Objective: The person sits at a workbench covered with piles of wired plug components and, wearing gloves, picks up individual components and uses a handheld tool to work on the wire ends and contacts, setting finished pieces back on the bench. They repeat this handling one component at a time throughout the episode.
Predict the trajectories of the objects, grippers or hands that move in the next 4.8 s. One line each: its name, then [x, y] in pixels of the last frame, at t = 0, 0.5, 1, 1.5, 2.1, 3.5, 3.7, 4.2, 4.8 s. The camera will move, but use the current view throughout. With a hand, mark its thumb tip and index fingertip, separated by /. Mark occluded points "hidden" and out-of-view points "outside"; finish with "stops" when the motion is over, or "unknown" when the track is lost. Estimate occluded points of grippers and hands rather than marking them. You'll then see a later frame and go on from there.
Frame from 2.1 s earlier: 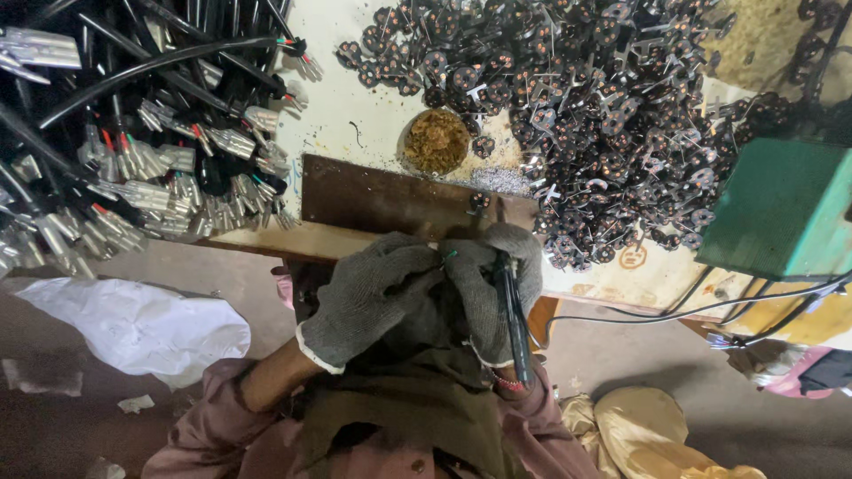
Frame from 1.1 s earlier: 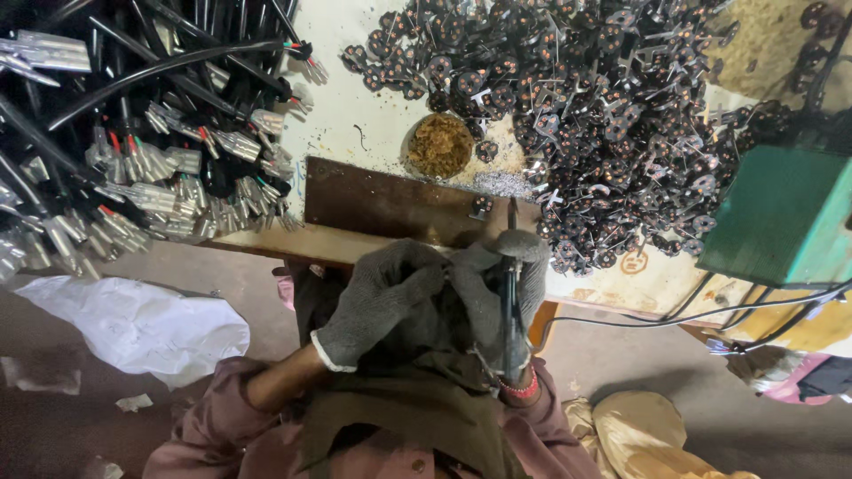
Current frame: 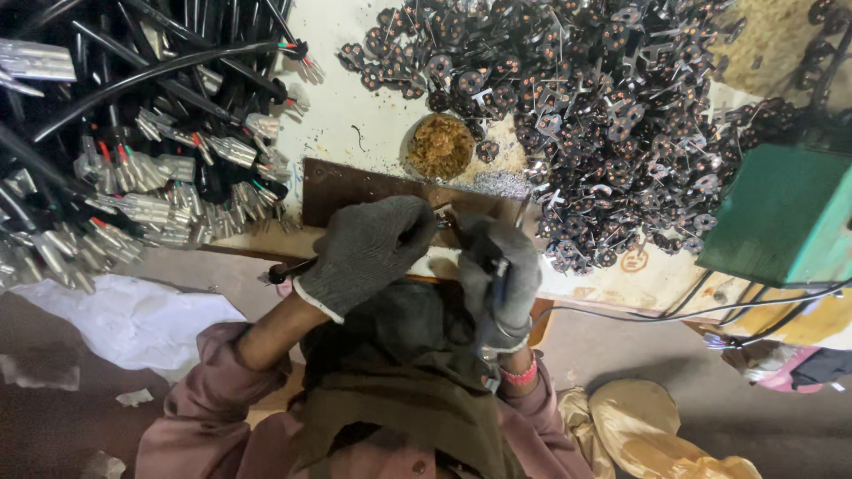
blue-handled soldering iron: [501, 273] [485, 300] [479, 301] [483, 298] [485, 304] [482, 303] [480, 304] [565, 335] [518, 310]
round black contact disc: [445, 217] [446, 217] [446, 218] [447, 213] [445, 218] [447, 218] [445, 219] [426, 222] [440, 227]
left hand: [430, 231]/[425, 225] [436, 236]/[431, 228] [438, 235]/[434, 226] [440, 231]/[433, 226] [439, 241]/[434, 233] [439, 243]/[429, 236] [441, 247]/[432, 238] [420, 238]/[419, 230] [435, 247]/[426, 240]
right hand: [461, 263]/[476, 235] [464, 286]/[477, 271] [456, 279]/[470, 268] [456, 282]/[469, 268] [458, 287]/[470, 273] [455, 284]/[470, 272] [454, 288]/[471, 274] [562, 318]/[545, 290] [490, 265]/[496, 254]

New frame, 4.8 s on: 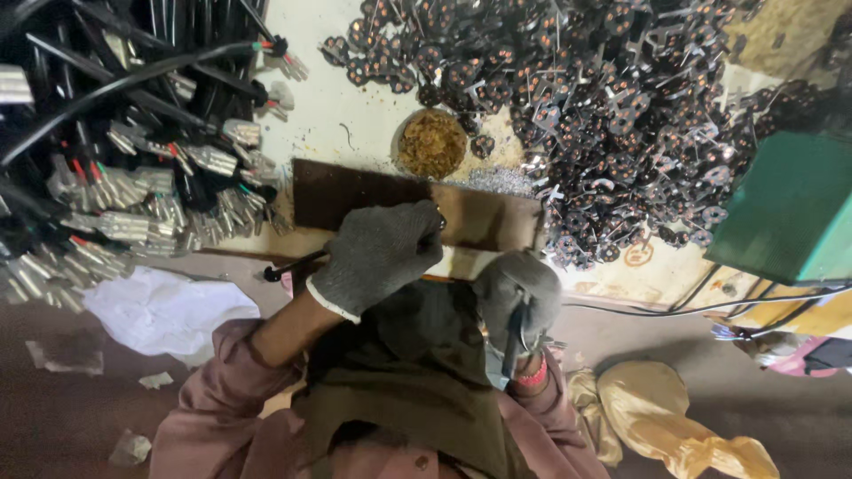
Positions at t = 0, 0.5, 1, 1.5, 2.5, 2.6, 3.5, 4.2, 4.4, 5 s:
blue-handled soldering iron: [519, 303] [478, 255] [467, 300] [499, 281] [513, 276] [514, 276] [481, 282] [475, 269] [481, 266] [489, 300]
black cable with red and green wires: [309, 258] [309, 256] [315, 265] [309, 286] [311, 271] [310, 271] [428, 247] [305, 268] stops
round black contact disc: [439, 220] [439, 216] [439, 213] [432, 205] [436, 212] [438, 207] [420, 208] [445, 225] stops
left hand: [435, 239]/[426, 232] [441, 247]/[431, 215] [435, 222]/[423, 220] [412, 254]/[431, 226] [433, 250]/[433, 245] [435, 247]/[435, 242] [416, 246]/[412, 240] [431, 230]/[426, 219] [435, 224]/[429, 211] [437, 221]/[429, 206]
right hand: [490, 257]/[497, 247] [465, 222]/[474, 211] [442, 271]/[454, 263] [452, 258]/[482, 248] [458, 244]/[496, 231] [457, 249]/[500, 233] [441, 247]/[472, 238] [448, 235]/[468, 220] [445, 234]/[462, 218] [469, 280]/[480, 257]

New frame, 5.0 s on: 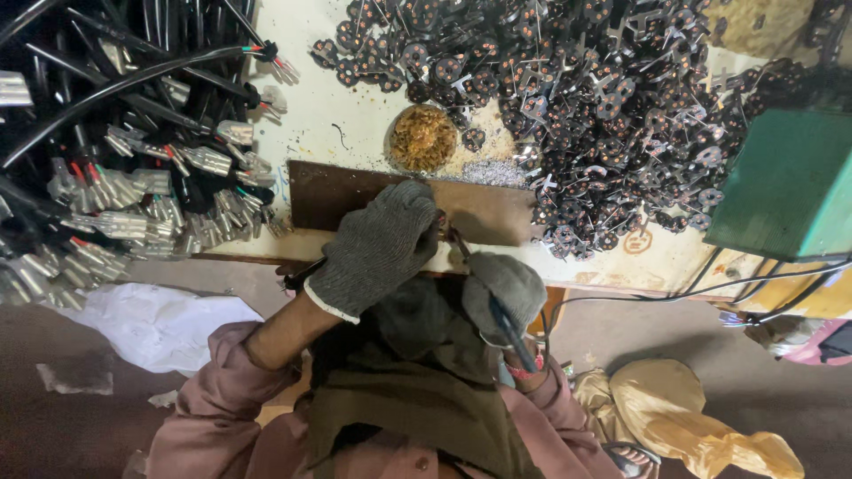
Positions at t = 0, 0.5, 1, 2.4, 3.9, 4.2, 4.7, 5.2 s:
blue-handled soldering iron: [491, 298] [485, 299] [487, 291] [487, 294] [468, 291] [513, 278] [523, 254] [484, 267]
black cable with red and green wires: [306, 273] [312, 278] [311, 275] [312, 278] [274, 287] stops
round black contact disc: [442, 225] [443, 227] [443, 220] [443, 224] hidden [400, 203] stops
left hand: [435, 221]/[426, 206] [435, 248]/[433, 225] [435, 235]/[433, 214] [436, 243]/[431, 226] [395, 213]/[387, 208] [385, 206]/[379, 214] [385, 204]/[382, 210] [394, 213]/[384, 214]
right hand: [470, 279]/[480, 256] [461, 281]/[469, 261] [462, 273]/[472, 258] [466, 278]/[479, 262] [472, 271]/[463, 260] [478, 245]/[482, 243] [497, 218]/[514, 199] [471, 237]/[472, 218]

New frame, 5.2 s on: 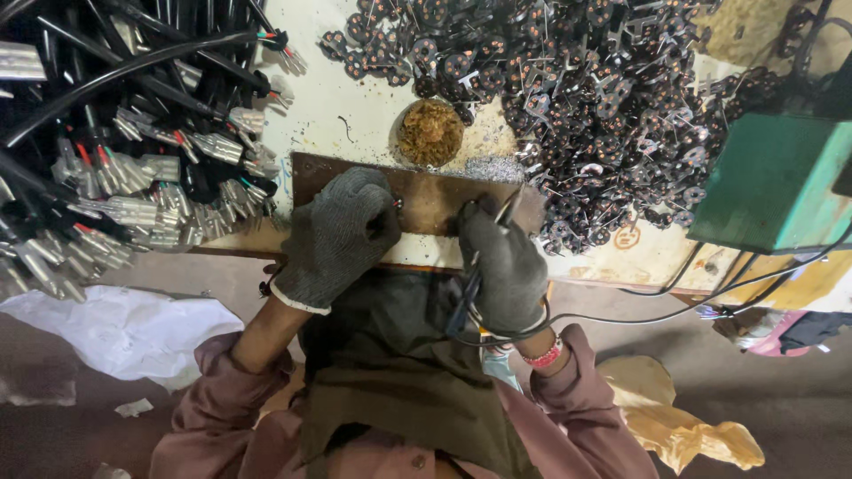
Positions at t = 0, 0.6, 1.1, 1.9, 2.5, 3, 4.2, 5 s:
blue-handled soldering iron: [479, 263] [503, 279] [481, 270] [518, 265] [509, 265] [487, 278] [498, 277] [488, 282]
black cable with red and green wires: [272, 277] [312, 270] [431, 232] hidden hidden hidden hidden hidden
black cable with red and green wires: [262, 15] [262, 15] [262, 15] [262, 15] [370, 181] [425, 268] [414, 248] [436, 259]
round black contact disc: [398, 202] [420, 215] [437, 225] hidden hidden hidden hidden hidden
left hand: [391, 209]/[382, 210] [444, 238]/[438, 218] [419, 245]/[414, 219] [333, 148]/[334, 149] [275, 78]/[239, 15] [419, 278]/[420, 244] [414, 255]/[407, 235] [422, 271]/[419, 254]
right hand: [465, 234]/[468, 215] [482, 249]/[485, 236] [464, 243]/[467, 230] [514, 223]/[512, 219] [501, 227]/[505, 215] [459, 237]/[452, 217] [438, 258]/[478, 240] [457, 268]/[467, 237]

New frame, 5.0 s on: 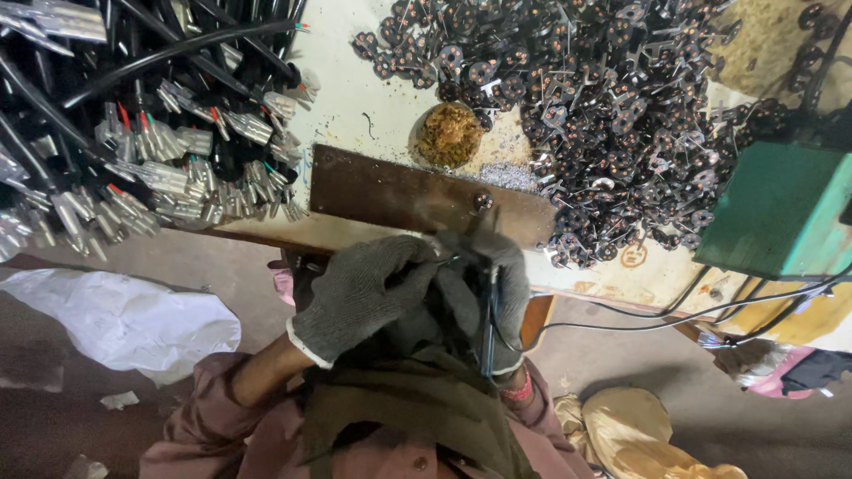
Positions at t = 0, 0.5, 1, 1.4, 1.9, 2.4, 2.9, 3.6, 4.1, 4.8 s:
blue-handled soldering iron: [491, 293] [512, 288] [510, 267] [505, 265] [490, 305] [488, 295] stops
black cable with red and green wires: [446, 258] [448, 259] [402, 174] [412, 230] [309, 259] [313, 255] [321, 258] stops
round black contact disc: [482, 202] [482, 202] [482, 202] [473, 214] [446, 214] stops
left hand: [427, 275]/[426, 258] [434, 269]/[432, 261] [424, 174]/[411, 171] [406, 213]/[398, 205] [435, 225]/[421, 226] [437, 229]/[424, 231] [439, 237]/[434, 234] stops
right hand: [462, 276]/[474, 247] [463, 262]/[493, 246] [473, 225]/[512, 218] [472, 223]/[498, 214] [475, 268]/[477, 253] [464, 279]/[474, 265] [462, 277]/[474, 264] [460, 286]/[472, 269] [462, 278]/[476, 265] [472, 280]/[485, 269]

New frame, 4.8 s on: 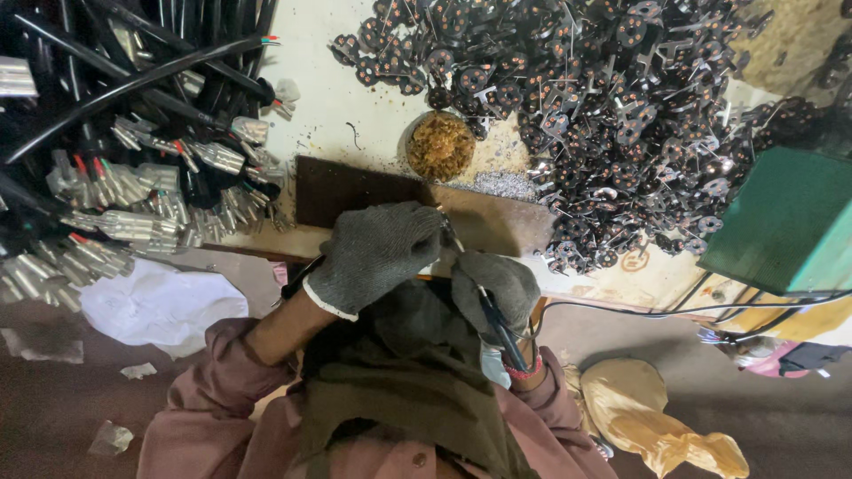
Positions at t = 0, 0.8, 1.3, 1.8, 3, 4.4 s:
blue-handled soldering iron: [483, 295] [509, 279] [479, 300] [556, 294] [465, 301] [522, 289]
black cable with red and green wires: [306, 273] [301, 261] [301, 263] [301, 259] [312, 275] [377, 143]
round black contact disc: [442, 217] [441, 223] [441, 227] [441, 224] [438, 220] [362, 113]
left hand: [432, 239]/[433, 230] [432, 240]/[424, 233] [435, 244]/[423, 236] [433, 241]/[426, 231] [435, 232]/[421, 227] [391, 167]/[383, 161]
right hand: [470, 276]/[483, 266] [495, 249]/[495, 236] [459, 282]/[469, 264] [549, 288]/[536, 256] [442, 279]/[449, 263] [486, 255]/[522, 243]

